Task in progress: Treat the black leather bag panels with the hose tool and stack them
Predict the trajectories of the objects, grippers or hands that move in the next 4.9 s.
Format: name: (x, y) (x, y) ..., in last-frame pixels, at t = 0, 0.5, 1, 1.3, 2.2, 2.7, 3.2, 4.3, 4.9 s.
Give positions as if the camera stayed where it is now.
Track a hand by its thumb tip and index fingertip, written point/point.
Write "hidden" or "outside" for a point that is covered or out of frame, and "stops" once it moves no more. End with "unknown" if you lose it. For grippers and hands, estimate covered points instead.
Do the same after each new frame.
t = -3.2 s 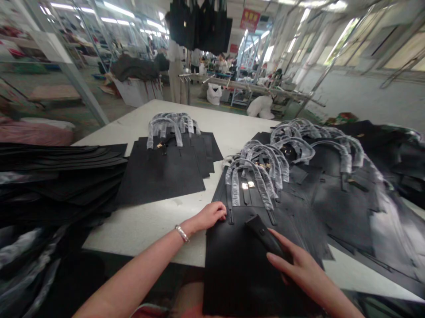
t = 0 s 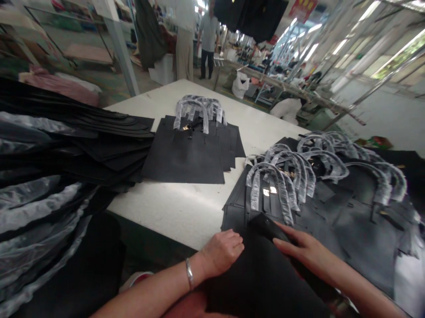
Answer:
black hose tool: (276, 235) (251, 222) (264, 211) (276, 234) (270, 244) (272, 244) (272, 244) (273, 227) (260, 240)
black leather panel with wrapped handle: hidden (252, 269) (255, 261) (284, 266) (289, 266) (292, 266) (293, 267) (285, 264) (297, 269)
right hand: (277, 236)/(270, 222) (248, 224)/(241, 212) (257, 215)/(256, 204) (273, 245)/(272, 228) (271, 260)/(268, 237) (272, 260)/(274, 233) (273, 261)/(273, 230) (273, 237)/(265, 216) (260, 247)/(253, 222)

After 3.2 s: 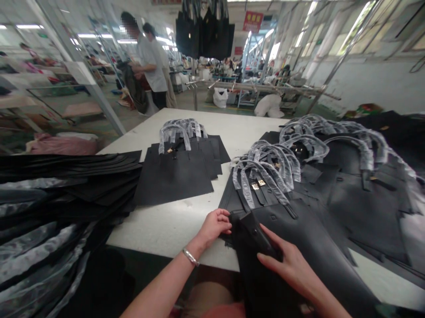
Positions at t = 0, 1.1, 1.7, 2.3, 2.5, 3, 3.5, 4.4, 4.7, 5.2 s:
black hose tool: (260, 237) (253, 220) (244, 236) outside outside outside outside (319, 256) (318, 249) (309, 223)
black leather panel with wrapped handle: (284, 254) (276, 253) (287, 256) (272, 257) (270, 259) (261, 260) hidden hidden hidden hidden
left hand: (235, 225)/(229, 215) (233, 228)/(230, 219) (232, 231)/(234, 224) (234, 217)/(230, 219) (231, 214)/(228, 215) (233, 204)/(229, 203) unknown
right hand: (261, 253)/(260, 224) (250, 229)/(248, 212) (242, 242)/(238, 220) outside outside outside/(377, 301) outside/(399, 309) (317, 249)/(310, 238) (318, 247)/(310, 232) (301, 225)/(298, 212)

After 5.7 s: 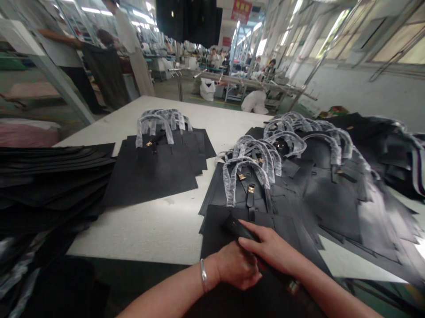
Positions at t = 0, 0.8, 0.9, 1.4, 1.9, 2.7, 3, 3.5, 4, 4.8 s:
black hose tool: (244, 236) (276, 221) (277, 221) (277, 221) (284, 230) (276, 241) (277, 242) (266, 247) (309, 248) (305, 226)
black leather panel with handle and gold buckle strap: (252, 265) (252, 265) (252, 265) (243, 248) (247, 265) (249, 269) (249, 273) (248, 268) (245, 255) (144, 188)
left hand: (257, 276)/(248, 273) (255, 190)/(253, 184) (251, 187)/(252, 183) (230, 201)/(236, 203) (247, 241)/(248, 232) (250, 248)/(253, 237) (245, 234)/(249, 234) (243, 241)/(249, 234) (230, 218)/(227, 212) (257, 230)/(261, 214)
right hand: (241, 239)/(236, 221) (276, 228)/(278, 214) (277, 227)/(278, 213) (276, 227)/(278, 214) (284, 237)/(281, 218) (281, 255)/(270, 232) (283, 257)/(274, 231) (273, 265)/(267, 239) (309, 255)/(308, 237) (299, 214)/(290, 211)

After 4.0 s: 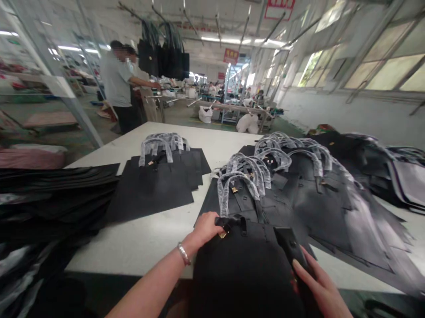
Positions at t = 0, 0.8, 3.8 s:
black hose tool: (294, 254) (289, 233) (215, 224)
black leather panel with handle and gold buckle strap: (239, 269) (145, 201) (145, 201)
left hand: (222, 229)/(219, 224) (247, 239)/(250, 223) unknown
right hand: (292, 258)/(295, 245) (282, 221)/(278, 221) (211, 221)/(211, 213)

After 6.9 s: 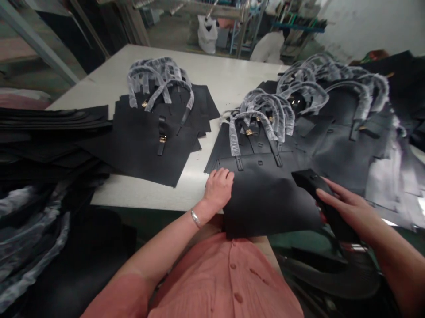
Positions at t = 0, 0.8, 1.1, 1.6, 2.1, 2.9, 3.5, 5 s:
black hose tool: (319, 192) (315, 168) (322, 165) (300, 155) (318, 185) (282, 170) (269, 163) (262, 167)
black leather panel with handle and gold buckle strap: hidden hidden hidden hidden hidden (259, 183) (252, 186) (257, 192)
left hand: (233, 182)/(234, 176) (237, 186)/(244, 170) (236, 186)/(244, 170) (234, 181)/(242, 170) (235, 160)/(227, 148) (247, 130)/(249, 131) (247, 138)/(248, 141) (243, 161)/(245, 163)
right hand: (316, 191)/(315, 179) (313, 155)/(304, 154) (319, 159)/(314, 153) (298, 148)/(299, 141) (321, 184)/(319, 176) (283, 175)/(281, 165) (268, 162)/(263, 155) (267, 168)/(258, 160)

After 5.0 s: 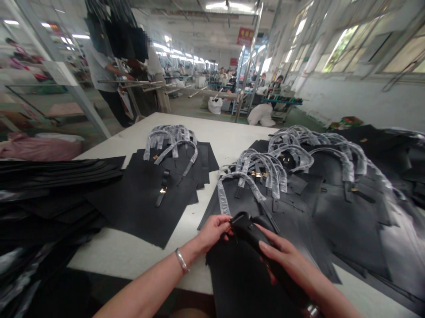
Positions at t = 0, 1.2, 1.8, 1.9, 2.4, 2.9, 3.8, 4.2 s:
black hose tool: (254, 234) (267, 227) (282, 247) (280, 239) (271, 227) stops
black leather panel with handle and gold buckle strap: (249, 269) (256, 281) (262, 290) (261, 292) (257, 291) (256, 290) stops
left hand: (236, 224)/(238, 224) (248, 240)/(253, 241) (255, 243)/(261, 249) (259, 245)/(265, 259) (258, 248)/(263, 269) (264, 252)/(265, 256) (252, 235)/(255, 243) (257, 245)/(260, 249)
right hand: (257, 239)/(251, 224) (269, 233)/(266, 215) (279, 260)/(281, 231) (275, 256)/(281, 225) (264, 246)/(272, 214) (266, 248)/(274, 218) stops

